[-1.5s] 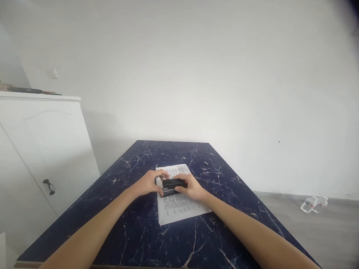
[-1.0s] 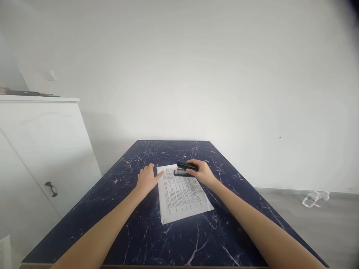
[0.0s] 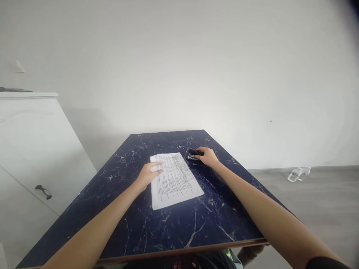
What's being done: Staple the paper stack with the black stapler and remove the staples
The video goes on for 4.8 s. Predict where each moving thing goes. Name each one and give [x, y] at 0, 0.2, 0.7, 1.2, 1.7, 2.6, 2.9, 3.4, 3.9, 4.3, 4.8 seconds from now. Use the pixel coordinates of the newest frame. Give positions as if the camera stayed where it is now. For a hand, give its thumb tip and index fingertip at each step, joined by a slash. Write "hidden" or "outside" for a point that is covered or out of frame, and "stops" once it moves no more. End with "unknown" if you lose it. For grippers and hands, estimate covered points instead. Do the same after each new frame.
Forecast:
black stapler: [195, 155] [194, 156] [190, 163] [188, 168] [183, 169] [172, 168] [195, 172] [174, 178] stops
stack of printed paper: [174, 179] [166, 169] [161, 169] [159, 168] [160, 169] [172, 182] [194, 182] [212, 181] [199, 180] [171, 184] [172, 183]
left hand: [161, 168]/[162, 162] [157, 163]/[158, 155] [153, 161]/[155, 154] [152, 160]/[154, 153] [151, 162]/[154, 154] [159, 167]/[163, 166] [153, 165]/[155, 164] [137, 157]/[142, 156] [126, 161]/[130, 157] stops
right hand: [197, 156]/[195, 152] [196, 157]/[194, 153] [191, 166]/[187, 163] [187, 150]/[183, 155] [177, 164]/[178, 166] [172, 172]/[172, 168] [195, 176]/[196, 171] [201, 152]/[201, 148] [178, 160]/[185, 151] [155, 162]/[167, 153] [169, 152]/[182, 149]

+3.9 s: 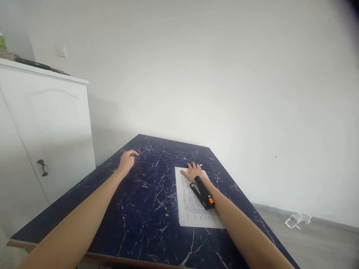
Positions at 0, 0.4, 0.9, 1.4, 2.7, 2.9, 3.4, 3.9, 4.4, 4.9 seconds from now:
black stapler: [203, 193] [203, 193] [203, 193] [203, 193] [203, 193] [203, 193] [203, 193] [203, 193] [191, 175] [190, 180]
stack of printed paper: [199, 197] [170, 193] [170, 193] [170, 193] [136, 192] [136, 192] [168, 195] [185, 197] stops
left hand: [133, 159]/[138, 156] [131, 160]/[135, 156] [132, 160]/[136, 157] [131, 161]/[136, 157] [125, 159]/[130, 156] [124, 159]/[128, 156] [151, 164]/[156, 168] [166, 179]/[168, 180] [166, 180]/[167, 178] [166, 184]/[168, 177]
right hand: [182, 171]/[189, 163] [160, 167]/[172, 161] [175, 161]/[187, 161] [159, 164]/[166, 159] [137, 160]/[142, 156] [137, 162]/[136, 157] [166, 177]/[162, 167] [176, 168]/[176, 171] [182, 177]/[178, 170] [190, 175]/[182, 172]

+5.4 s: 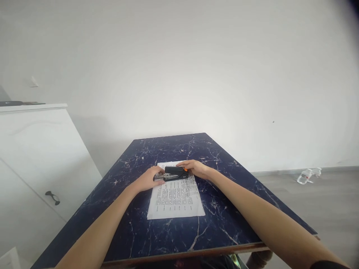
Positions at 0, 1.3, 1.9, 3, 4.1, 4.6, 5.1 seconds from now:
left hand: [165, 182]/[166, 175] [156, 159]/[154, 158] [166, 171]/[163, 166] [142, 163]/[144, 162] [145, 168]/[148, 168] [156, 166]/[155, 164] [160, 172]/[160, 171]
right hand: [183, 168]/[176, 167] [177, 175]/[176, 169] [171, 172]/[166, 173] [205, 157]/[200, 154] [203, 156]/[200, 155] [200, 159]/[196, 160] [200, 160]/[196, 161]

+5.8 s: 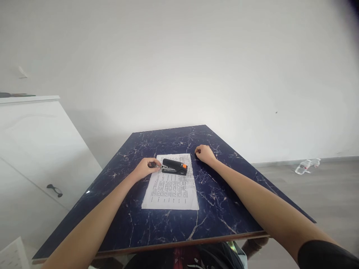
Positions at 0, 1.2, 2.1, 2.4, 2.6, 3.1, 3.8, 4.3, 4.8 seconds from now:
black stapler: [174, 167] [174, 167] [171, 171] [171, 172] [179, 157] [191, 156] [182, 171] [181, 173] [178, 173]
stack of printed paper: [172, 182] [172, 182] [172, 182] [172, 182] [170, 189] [155, 182] [146, 175] [145, 177] [148, 177]
left hand: [160, 168]/[160, 167] [158, 168]/[160, 166] [167, 172]/[168, 164] [163, 165]/[160, 157] [162, 166]/[162, 159] [149, 157]/[152, 149] [143, 153]/[147, 149] [145, 153]/[149, 150] [146, 154]/[151, 150]
right hand: [199, 153]/[195, 154] [198, 152]/[194, 153] [169, 175]/[174, 172] [171, 172]/[168, 166] [180, 159]/[178, 155] [193, 158]/[190, 155] [181, 178]/[178, 174] [176, 152]/[173, 155] [171, 163]/[170, 165]

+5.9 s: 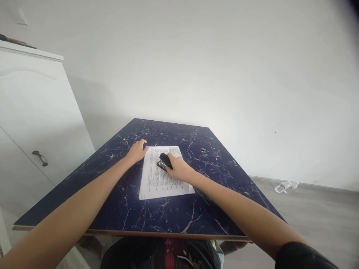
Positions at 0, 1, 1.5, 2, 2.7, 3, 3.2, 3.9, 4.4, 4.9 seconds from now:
black stapler: [165, 162] [146, 167] [146, 167] [146, 167] [146, 167] [180, 172] [177, 155] [175, 158] [175, 158] [173, 152]
stack of printed paper: [165, 173] [204, 180] [142, 174] [135, 178] [174, 183] stops
left hand: [148, 148]/[147, 144] [137, 142]/[139, 140] [107, 139]/[106, 137] [112, 137]/[113, 135] [159, 167]/[163, 161] [159, 175]/[165, 164] [158, 173]/[165, 157] [158, 170]/[164, 156] [158, 169]/[164, 156] [158, 141]/[161, 142]
right hand: [168, 169]/[168, 163] [188, 155]/[193, 148] [138, 149]/[144, 142] [137, 158]/[131, 153] [170, 154]/[174, 158] [179, 176]/[182, 169] [180, 159]/[177, 153] [188, 157]/[178, 152] [185, 156]/[177, 147] [180, 155]/[174, 150]

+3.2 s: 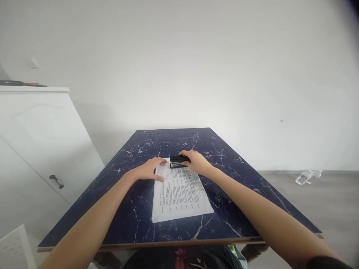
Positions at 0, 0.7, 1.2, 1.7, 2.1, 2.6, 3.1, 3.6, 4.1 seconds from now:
black stapler: [179, 161] [179, 164] [178, 164] [175, 159] [173, 157] [175, 165] stops
left hand: [163, 182]/[169, 164] [163, 178]/[167, 164] [163, 178]/[168, 163] [159, 151]/[162, 150] [163, 159]/[164, 158] [165, 158]/[162, 151] [170, 168]/[167, 160] [142, 154]/[141, 150] [142, 157]/[144, 157]
right hand: [183, 164]/[179, 159] [191, 161]/[180, 158] [188, 160]/[179, 153] [183, 161]/[176, 157] [181, 162]/[173, 162] [176, 168]/[176, 160] [172, 170]/[168, 166] [196, 151]/[193, 152] [212, 151]/[210, 152]

